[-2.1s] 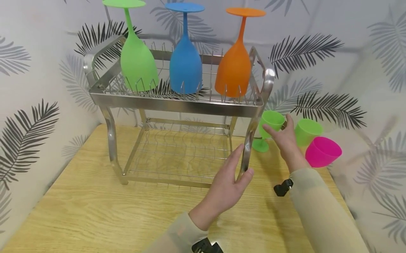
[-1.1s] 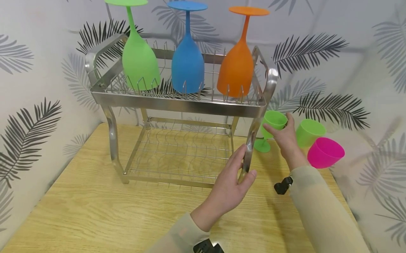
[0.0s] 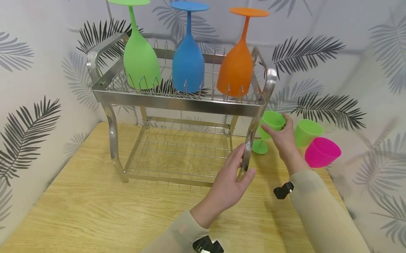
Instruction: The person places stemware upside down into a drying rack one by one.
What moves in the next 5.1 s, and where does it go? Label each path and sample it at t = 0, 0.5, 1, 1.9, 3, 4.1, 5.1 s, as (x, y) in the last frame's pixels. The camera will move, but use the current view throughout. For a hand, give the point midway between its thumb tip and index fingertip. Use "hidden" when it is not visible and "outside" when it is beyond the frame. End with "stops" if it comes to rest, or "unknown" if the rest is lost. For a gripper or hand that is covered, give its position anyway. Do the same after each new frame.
small green plastic goblet: (267, 130) (268, 130) (270, 131) (277, 136) (289, 147) (281, 149) (261, 145)
left hand: (248, 152) (248, 152) (248, 153) (247, 154) (239, 153) (228, 152) (217, 150)
right hand: (269, 119) (270, 119) (274, 120) (283, 124) (298, 137) (293, 136) (277, 131)

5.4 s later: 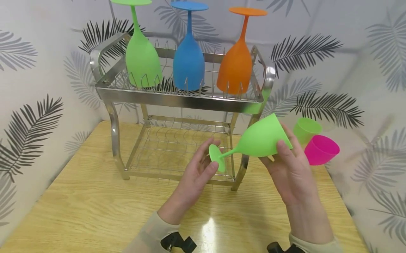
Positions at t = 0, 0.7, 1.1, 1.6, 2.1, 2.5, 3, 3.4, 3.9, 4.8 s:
small green plastic goblet: (256, 142) (251, 142) (245, 143) (237, 148) (230, 150) (225, 152) (217, 155) (209, 155) (201, 157) (197, 160)
left hand: (216, 147) (213, 147) (208, 145) (201, 144) (197, 144) (194, 145) (189, 145) (186, 144) (182, 144) (181, 145)
right hand: (271, 128) (267, 129) (268, 131) (268, 132) (260, 136) (247, 140) (227, 146) (212, 150) (199, 154) (195, 159)

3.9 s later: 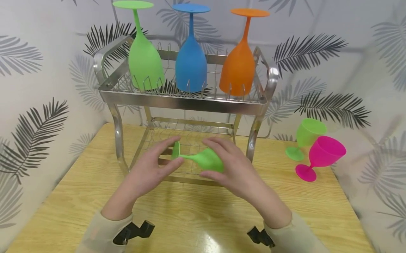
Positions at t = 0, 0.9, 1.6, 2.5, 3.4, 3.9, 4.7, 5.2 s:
small green plastic goblet: (204, 159) (200, 161) (198, 161) (193, 153) (186, 148) (179, 146) (169, 143) (161, 143)
left hand: (185, 146) (183, 147) (182, 146) (159, 137) (134, 137) (125, 140) (126, 143) (129, 143)
right hand: (202, 155) (198, 160) (198, 160) (194, 153) (186, 148) (178, 144) (169, 140) (163, 140)

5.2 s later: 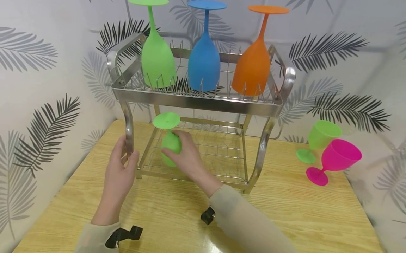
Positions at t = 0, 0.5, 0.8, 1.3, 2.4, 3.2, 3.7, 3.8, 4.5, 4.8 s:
small green plastic goblet: (170, 141) (165, 142) (162, 142) (160, 142) (160, 142) (161, 142) (161, 142) (162, 142) stops
right hand: (172, 139) (167, 139) (164, 140) (162, 139) (163, 140) (164, 139) (165, 139) stops

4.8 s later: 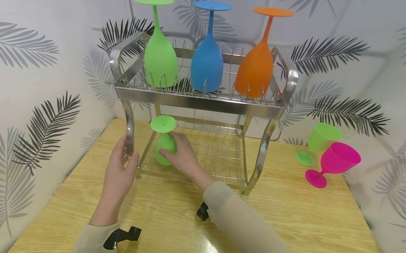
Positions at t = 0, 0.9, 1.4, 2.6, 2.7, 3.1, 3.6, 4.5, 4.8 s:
right hand: (168, 140) (176, 140) (185, 142) (215, 153) (218, 154) (230, 155) (252, 155) (289, 155) (304, 155)

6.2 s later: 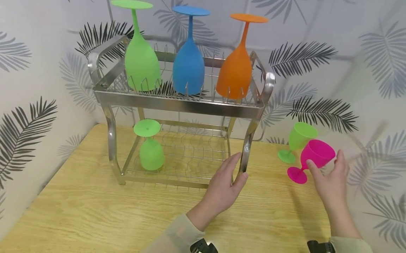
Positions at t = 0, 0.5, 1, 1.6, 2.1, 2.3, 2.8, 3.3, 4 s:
pink plastic goblet: (313, 158) (313, 158) (313, 158) (312, 158) (312, 158) (312, 158) (311, 158) (312, 156) (305, 152)

